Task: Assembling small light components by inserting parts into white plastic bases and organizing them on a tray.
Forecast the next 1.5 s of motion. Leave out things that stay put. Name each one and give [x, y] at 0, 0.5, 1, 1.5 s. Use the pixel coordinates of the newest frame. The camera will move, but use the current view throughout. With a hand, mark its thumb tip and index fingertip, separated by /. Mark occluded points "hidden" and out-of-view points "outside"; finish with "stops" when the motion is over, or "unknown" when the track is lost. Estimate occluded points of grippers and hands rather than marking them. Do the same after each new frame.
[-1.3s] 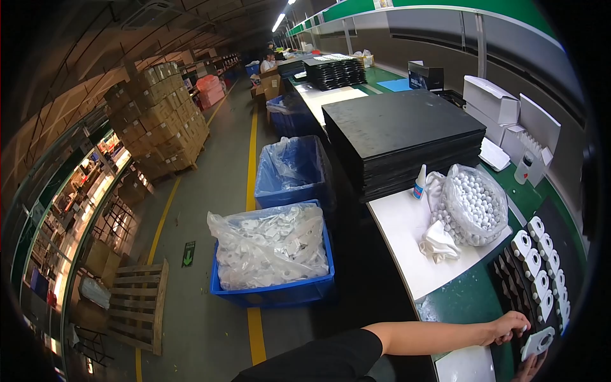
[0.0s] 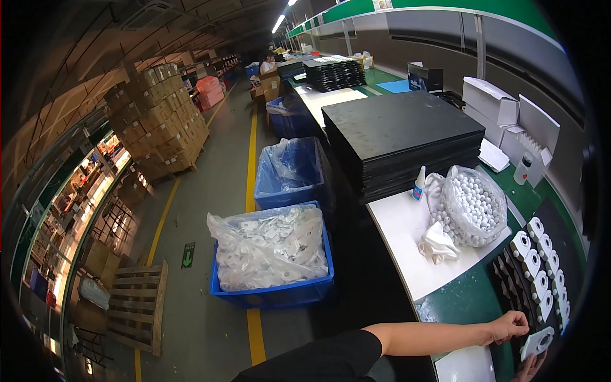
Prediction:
left hand: [527, 330]/[523, 328] [526, 331]/[524, 328] [522, 341]/[526, 332] [513, 337]/[516, 329]

